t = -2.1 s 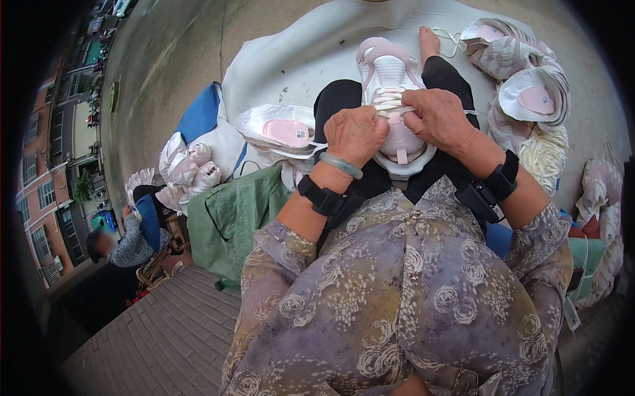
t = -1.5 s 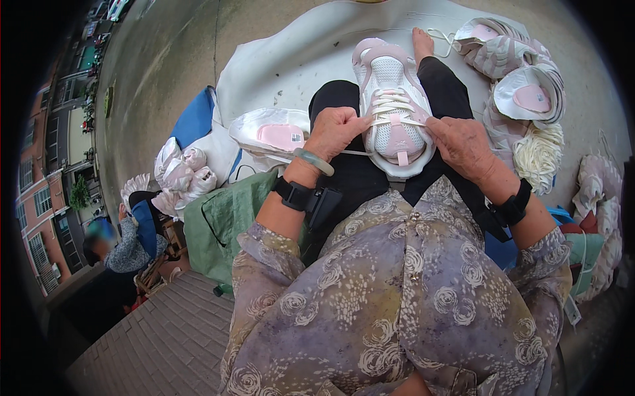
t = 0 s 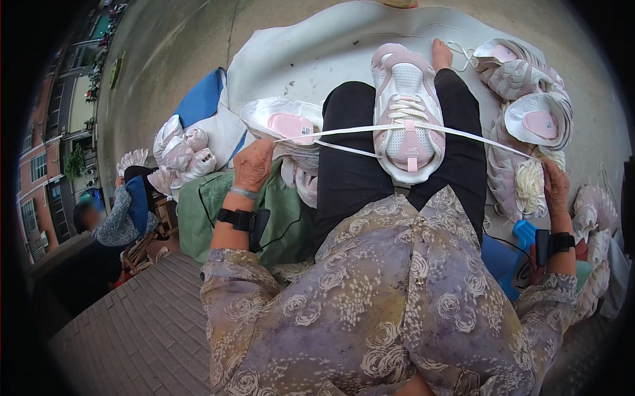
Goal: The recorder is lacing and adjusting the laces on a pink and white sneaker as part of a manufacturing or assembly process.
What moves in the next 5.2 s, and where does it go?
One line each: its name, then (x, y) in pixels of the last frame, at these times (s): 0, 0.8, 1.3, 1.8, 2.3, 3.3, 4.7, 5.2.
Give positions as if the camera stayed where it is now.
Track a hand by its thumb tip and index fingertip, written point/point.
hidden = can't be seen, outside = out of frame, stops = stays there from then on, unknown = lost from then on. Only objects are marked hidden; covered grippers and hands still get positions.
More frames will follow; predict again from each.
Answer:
pink and white sneaker upper: (408, 113) (409, 114) (410, 114) (411, 114) (411, 112) (411, 110) (422, 113) (411, 114)
white shoelace: (408, 117) (408, 117) (411, 117) (412, 117) (413, 115) (415, 117) (427, 120) (412, 118)
left hand: (273, 145)/(270, 145) (377, 141)/(374, 156) (372, 103)/(376, 111) (372, 116)/(375, 122) (382, 120)/(383, 125) (396, 148)/(389, 121) (408, 147)/(401, 129) (377, 117)/(377, 107)
right hand: (545, 168)/(544, 159) (459, 141)/(454, 149) (446, 124)/(442, 124) (441, 130)/(444, 129) (439, 131)/(449, 130) (407, 146)/(405, 141) (540, 193)/(539, 193) (486, 167)/(487, 151)

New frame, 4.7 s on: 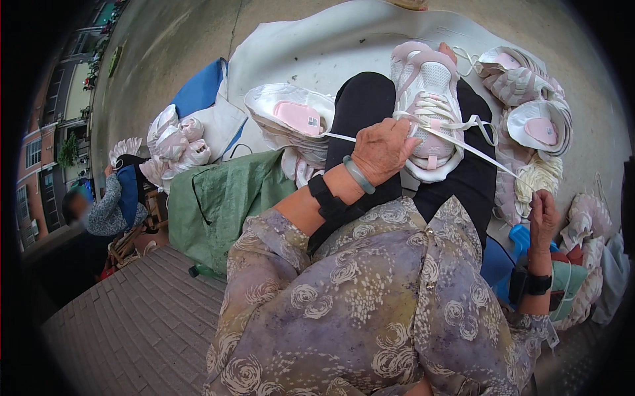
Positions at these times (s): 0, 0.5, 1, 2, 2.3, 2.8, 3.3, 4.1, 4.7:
pink and white sneaker upper: (429, 111) (420, 111) (416, 110) (417, 107) (416, 102) (417, 102) (405, 100) (411, 109) (416, 109)
white shoelace: (434, 118) (421, 114) (416, 114) (424, 113) (437, 113) (435, 116) (426, 109) (412, 113) (416, 112)
left hand: (415, 142)/(409, 124) (386, 111)/(385, 101) (389, 103)/(388, 125) (413, 124)/(408, 120) (426, 139)/(429, 127) (422, 137)/(424, 128) (420, 126)/(422, 118) (306, 167)/(302, 159) (388, 123)/(388, 117)
right hand: (540, 194)/(539, 195) (490, 167)/(492, 150) (454, 163)/(455, 146) (446, 157)/(463, 141) (436, 147)/(443, 120) (436, 142)/(445, 121) (429, 135)/(428, 117) (436, 148)/(443, 122) (440, 154)/(449, 136)

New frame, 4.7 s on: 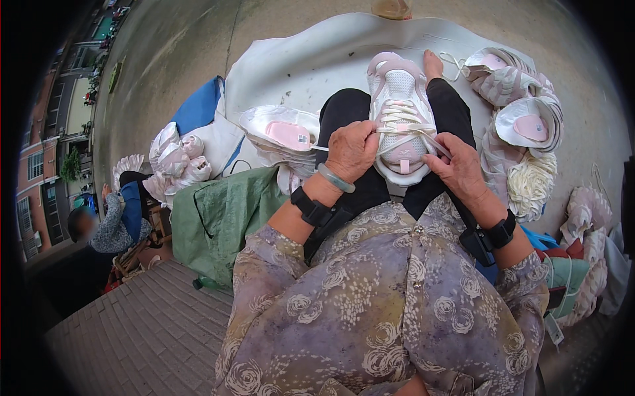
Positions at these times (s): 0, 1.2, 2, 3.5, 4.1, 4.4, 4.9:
left hand: (375, 134)/(375, 128) (367, 122)/(369, 127) (402, 155)/(399, 155) (415, 151)/(418, 155) (418, 155)/(423, 157) (418, 155)/(421, 156) (416, 153)/(419, 153)
right hand: (427, 160)/(435, 141) (455, 157)/(458, 141) (512, 155)/(511, 150) (439, 133)/(438, 136) (429, 133)/(435, 142) (430, 132)/(436, 141) (428, 139)/(438, 136)

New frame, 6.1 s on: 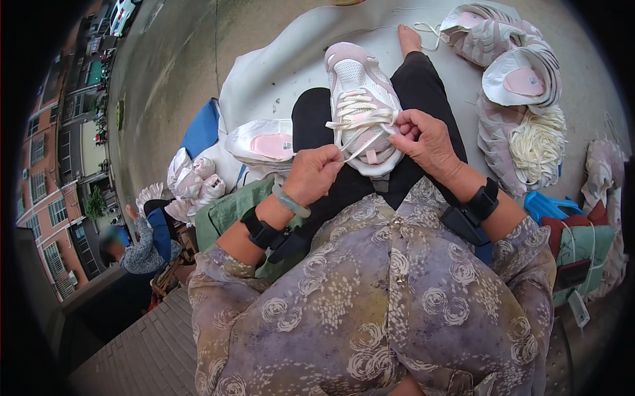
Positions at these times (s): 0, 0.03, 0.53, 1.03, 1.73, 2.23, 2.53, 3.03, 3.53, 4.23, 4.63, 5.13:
pink and white sneaker upper: (363, 109) (364, 109) (368, 106) (369, 105) (369, 105) (378, 103) (374, 105) (375, 99) (376, 95) (382, 94) (385, 93) (386, 97)
white shoelace: (363, 116) (363, 115) (369, 111) (372, 108) (374, 111) (384, 108) (380, 112) (380, 107) (384, 108) (392, 104) stops
left hand: (341, 161)/(342, 166) (332, 168)/(332, 174) (346, 179)/(344, 184) (354, 175)/(354, 180) (333, 195)/(331, 197) (343, 151)/(346, 145) (313, 159)/(311, 148) (270, 135)/(266, 137) (353, 115)/(361, 124) (368, 115)/(363, 116) (369, 114)/(364, 109) (368, 110)/(366, 110)
right hand: (393, 140)/(399, 125) (394, 140)/(401, 124) (399, 111)/(407, 113) (412, 103)/(407, 101) (411, 111)/(404, 109) (423, 127)/(426, 95) (427, 122)/(436, 96) (387, 145)/(382, 148) (387, 137)/(384, 142) (388, 135)/(384, 139) (389, 134)/(386, 132) (382, 130)/(380, 135)

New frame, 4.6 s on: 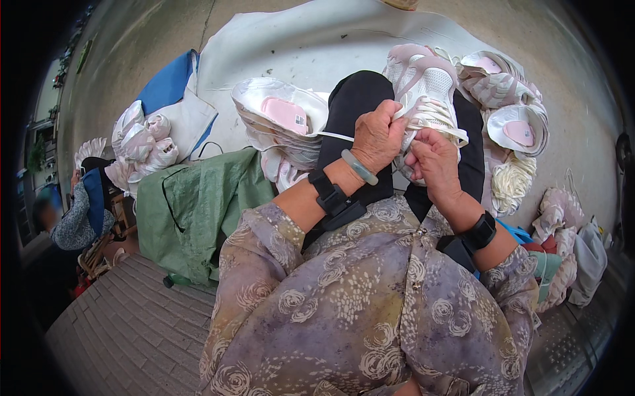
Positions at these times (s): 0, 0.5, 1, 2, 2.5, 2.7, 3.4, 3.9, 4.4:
pink and white sneaker upper: (425, 105) (423, 108) (421, 115) (408, 109) (404, 104) (394, 104) (408, 121) hidden hidden
white shoelace: (432, 118) (427, 114) (423, 115) (408, 115) (403, 101) (394, 100) (408, 111) hidden hidden
pink and white sneaker upper: (280, 109) (280, 109) (280, 109) (269, 112) (325, 104) (314, 92) (391, 115) (419, 102) (422, 108)
left hand: (403, 118)/(399, 111) (402, 114)/(396, 112) (377, 122)/(379, 126) (263, 124)/(255, 136) (247, 126)/(241, 157) (277, 93)/(266, 119) (356, 188)/(347, 168) (413, 181)/(416, 160) (413, 188)/(415, 168)
right hand: (414, 142)/(409, 139) (407, 137)/(404, 140) (460, 174)/(460, 177) (436, 155)/(441, 159) (433, 128)/(443, 137) (425, 128)/(435, 136) (421, 128)/(431, 134) (442, 134)/(449, 123) (421, 176)/(444, 125)

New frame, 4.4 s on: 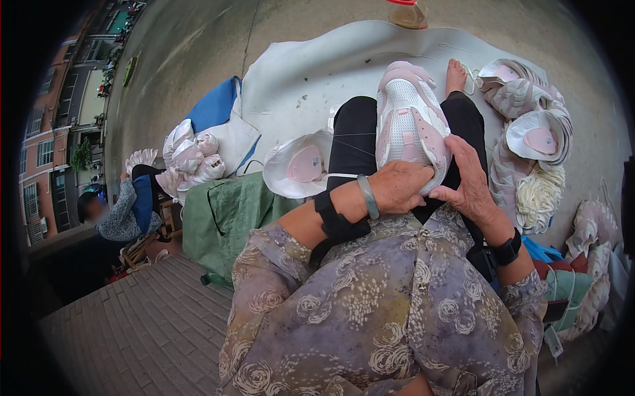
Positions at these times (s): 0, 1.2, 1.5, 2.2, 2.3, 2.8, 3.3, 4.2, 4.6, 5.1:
pink and white sneaker upper: (411, 124) (408, 143) (405, 127) (413, 131) (413, 131) (418, 125) (417, 124) (409, 130) stops
left hand: (425, 202)/(426, 183) (424, 113)/(401, 117) (406, 63)/(399, 64) (392, 180)/(378, 161) (391, 175)/(379, 163) (401, 146)/(391, 144) (409, 148)/(396, 146) (389, 169)/(380, 143) (384, 174)/(373, 145) (386, 178)/(378, 144)
right hand: (430, 190)/(450, 139) (418, 181)/(442, 125) (416, 188)/(425, 132) (438, 193)/(452, 149) (437, 189)/(452, 146) (450, 160)/(454, 132) (450, 156)/(449, 140) (498, 161)/(498, 161) (511, 190)/(513, 188) (507, 193)/(508, 193)

